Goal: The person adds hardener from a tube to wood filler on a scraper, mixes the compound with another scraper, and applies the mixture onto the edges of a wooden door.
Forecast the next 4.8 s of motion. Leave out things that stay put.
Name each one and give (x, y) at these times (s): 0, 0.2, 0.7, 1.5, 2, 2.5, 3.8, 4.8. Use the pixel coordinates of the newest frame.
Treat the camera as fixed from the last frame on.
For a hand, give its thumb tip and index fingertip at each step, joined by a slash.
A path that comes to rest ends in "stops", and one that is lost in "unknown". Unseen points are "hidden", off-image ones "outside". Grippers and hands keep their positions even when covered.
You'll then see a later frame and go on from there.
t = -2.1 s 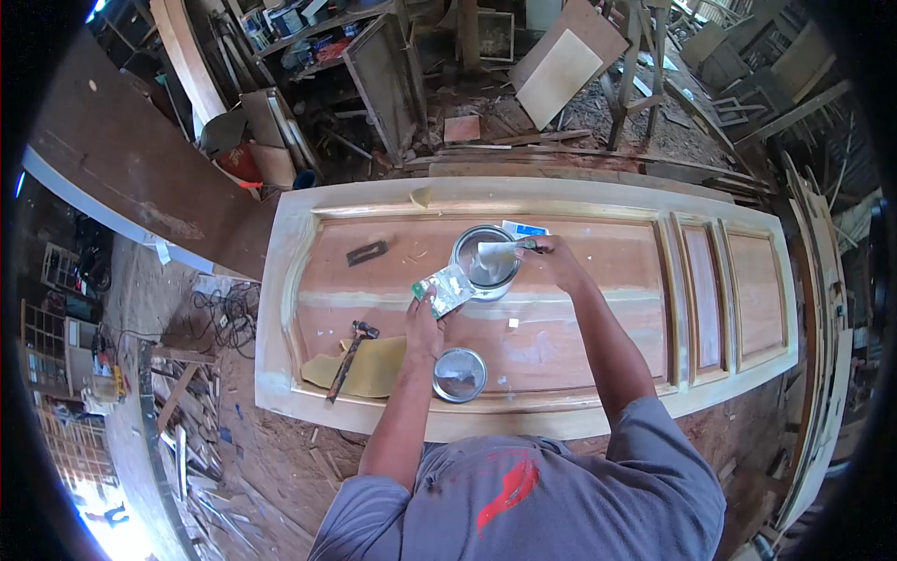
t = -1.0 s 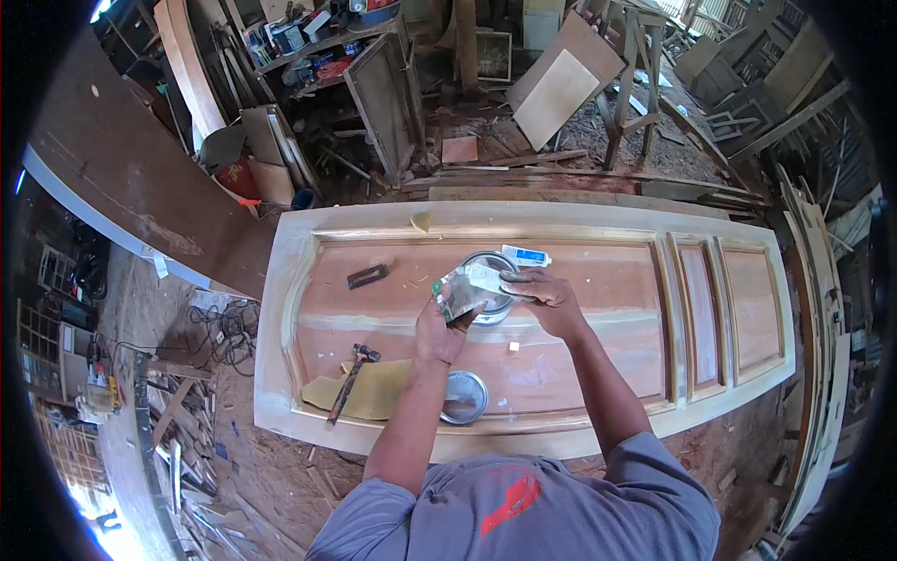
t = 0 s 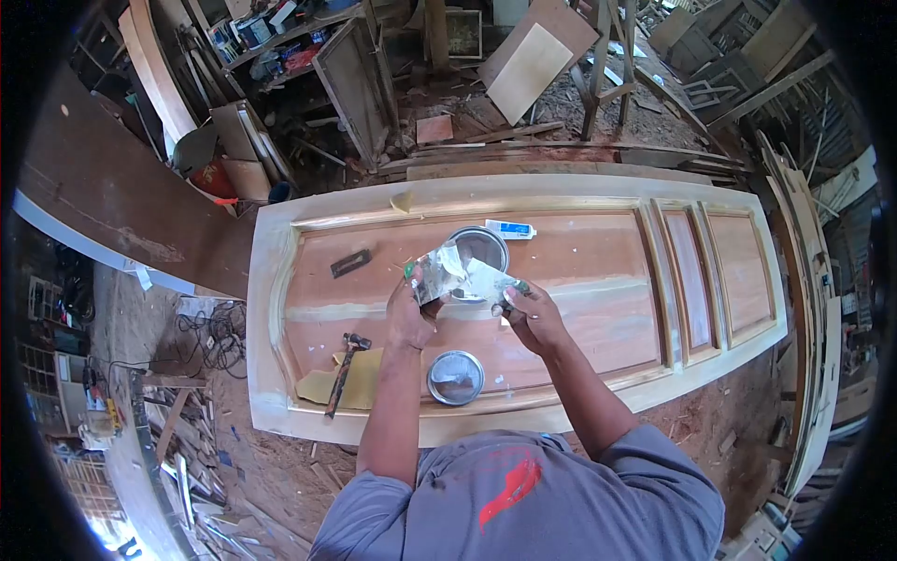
wide scraper with green handle: (435, 273) (440, 282) (431, 298) (363, 334) (371, 341) (276, 392) (386, 380) (434, 379)
narrow putty scraper: (496, 283) (508, 277) (475, 291) (582, 336) (565, 332) (566, 341) stops
white and blue hardener tube: (510, 230) (510, 230) (510, 230) (510, 230) (510, 230) (510, 230) (505, 228) (548, 373)
left hand: (415, 270)/(429, 261) (420, 275)/(433, 266) (414, 292)/(426, 280) (344, 343)/(357, 327) (356, 354)/(359, 336) (273, 407)/(270, 390) (379, 393)/(367, 373) (421, 391)/(425, 370)
right hand: (509, 288)/(499, 285) (520, 290)/(512, 278) (497, 310)/(487, 297) (588, 339)/(593, 328) (561, 333)/(571, 319) (405, 374)/(394, 360) (511, 238)/(517, 223) (534, 368)/(556, 342)

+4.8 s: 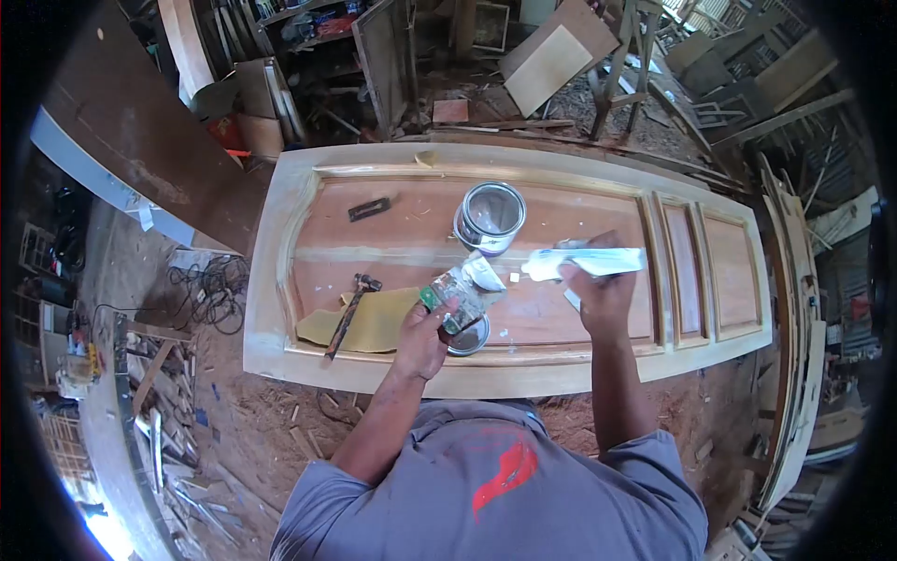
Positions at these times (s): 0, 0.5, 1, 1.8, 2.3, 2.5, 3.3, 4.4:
wide scraper with green handle: (464, 292) (446, 345) (437, 367) (463, 369) (465, 364) (467, 362) (472, 355) (471, 345)
white and blue hardener tube: (586, 262) (560, 282) (550, 310) (574, 326) (567, 305) (574, 299) (580, 291) (585, 277)
left hand: (452, 300)/(455, 284) (428, 352)/(442, 330) (420, 374)/(435, 347) (443, 375)/(455, 350) (449, 372)/(463, 344) (452, 369)/(465, 341) (454, 362)/(468, 333) (456, 353)/(468, 329)
right hand: (568, 268)/(587, 246) (538, 288)/(549, 254) (527, 305)/(526, 288) (536, 327)/(526, 306) (546, 312)/(530, 303) (551, 307)/(534, 295) (555, 303)/(538, 288) (536, 294)/(542, 281)

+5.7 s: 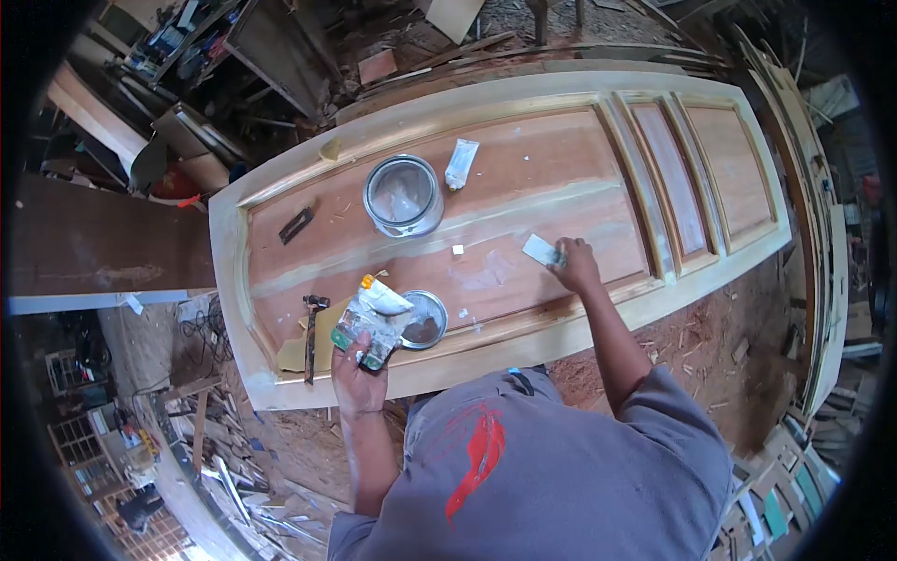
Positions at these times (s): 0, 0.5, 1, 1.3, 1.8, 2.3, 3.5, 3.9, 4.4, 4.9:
wide scraper with green handle: (371, 321) (359, 329) (366, 374) (360, 394) (445, 374) (566, 276) (634, 284) (621, 298) (608, 287) (623, 266)
narrow putty scraper: (545, 252) (500, 295) (412, 397) (396, 420) (496, 377) (643, 273) (676, 272) (677, 261) (668, 287) (675, 265)
left hand: (362, 336)/(358, 312) (355, 344)/(352, 323) (373, 384)/(369, 365) (362, 397)/(359, 385) (435, 381)/(448, 344) (567, 289)/(557, 260) (638, 294)/(625, 264) (619, 310)/(608, 275) (608, 298)/(595, 264) (626, 282)/(616, 255)
right hand: (556, 265)/(564, 246) (508, 310)/(516, 304) (413, 413)/(412, 390) (403, 437)/(399, 412) (508, 387)/(494, 382) (642, 287)/(640, 273) (685, 278)/(689, 273) (682, 277)/(673, 261) (679, 296)/(663, 288) (685, 276)/(670, 266)

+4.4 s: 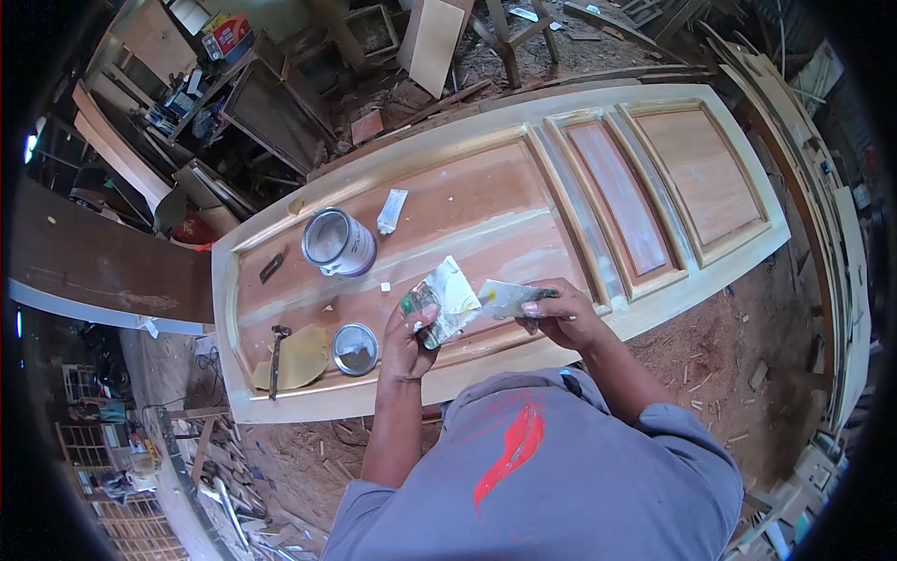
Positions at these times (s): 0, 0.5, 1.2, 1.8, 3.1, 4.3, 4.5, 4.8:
wide scraper with green handle: (440, 302) (438, 277) (451, 289) (440, 286) (430, 289) (443, 288) (436, 286) (447, 303)
narrow putty scraper: (514, 299) (517, 273) (505, 265) (508, 254) (516, 295) (504, 256) (526, 251) (498, 275)
left hand: (429, 310)/(433, 281) (441, 293)/(430, 267) (453, 290)/(451, 268) (434, 295)/(429, 269) (417, 297)/(416, 270) (432, 298)/(429, 273) (426, 301)/(418, 276) (431, 308)/(444, 278)
right hand: (530, 307)/(512, 301) (530, 283)/(516, 275) (521, 273)/(502, 264) (531, 265)/(511, 247) (539, 296)/(519, 291) (531, 268)/(508, 252) (536, 272)/(527, 253) (515, 281)/(496, 275)

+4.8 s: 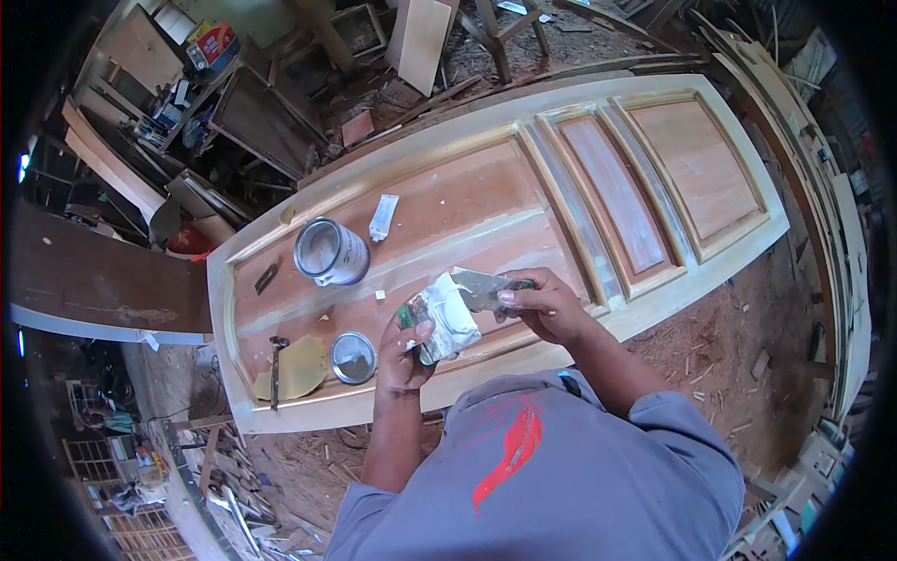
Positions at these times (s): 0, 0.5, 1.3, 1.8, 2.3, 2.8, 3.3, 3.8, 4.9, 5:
wide scraper with green handle: (439, 320) (410, 293) (436, 300) (423, 297) (439, 304) (430, 306) (431, 315) (393, 298) (439, 307) (433, 309)
narrow putty scraper: (489, 290) (508, 282) (478, 295) (515, 267) (493, 291) (501, 271) (488, 292) (506, 315) (475, 286) (479, 284)
left hand: (422, 327)/(435, 293) (407, 310)/(394, 293) (438, 312)/(428, 295) (421, 313)/(408, 294) (443, 313)/(433, 299) (421, 319)/(414, 292) (417, 316)/(422, 286) (387, 308)/(379, 289) (424, 316)/(432, 287) (418, 316)/(422, 288)
right hand: (507, 296)/(487, 289) (524, 294)/(510, 289) (503, 309)/(481, 286) (525, 289)/(517, 271) (508, 313)/(492, 297) (526, 281)/(503, 267) (507, 303)/(491, 301) (522, 319)/(509, 313) (487, 300)/(473, 287) (492, 297)/(476, 285)

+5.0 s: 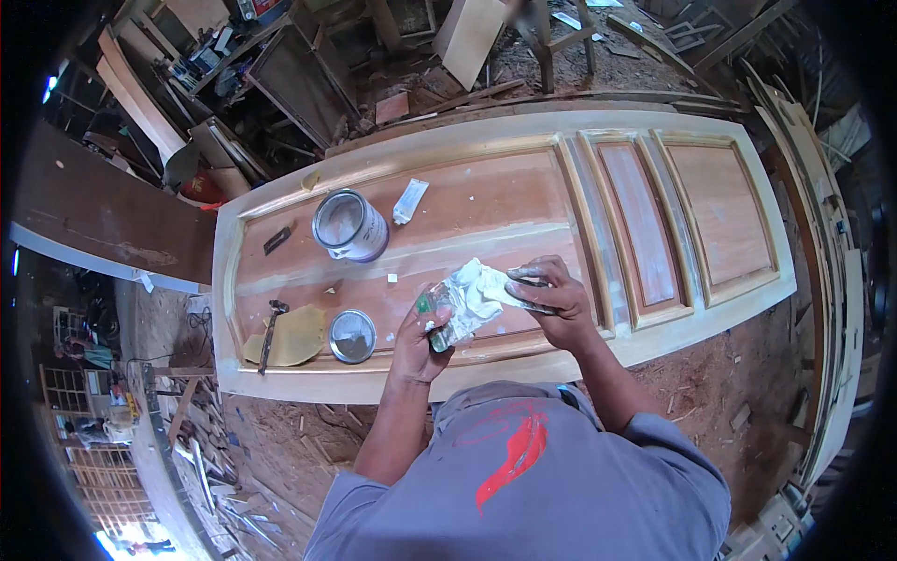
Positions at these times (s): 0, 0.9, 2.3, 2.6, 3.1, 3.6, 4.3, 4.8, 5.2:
wide scraper with green handle: (458, 304) (455, 298) (446, 291) (439, 287) (435, 291) (428, 288) stops
narrow putty scraper: (510, 289) (501, 314) (536, 273) (499, 287) (468, 287) (454, 300) (448, 302) (449, 300) (442, 298)
left hand: (443, 310)/(450, 281) (453, 314)/(445, 291) (440, 305)/(430, 275) (443, 303)/(429, 280) (442, 301)/(439, 284) (432, 304)/(430, 289) (430, 301)/(430, 285) (430, 305)/(430, 287) (424, 301)/(419, 282)
right hand: (519, 304)/(509, 289) (520, 322)/(504, 311) (544, 298)/(530, 269) (522, 308)/(505, 270) (496, 317)/(470, 278) (476, 326)/(454, 278) (469, 336)/(444, 289) (472, 326)/(444, 282) (475, 319)/(444, 286)

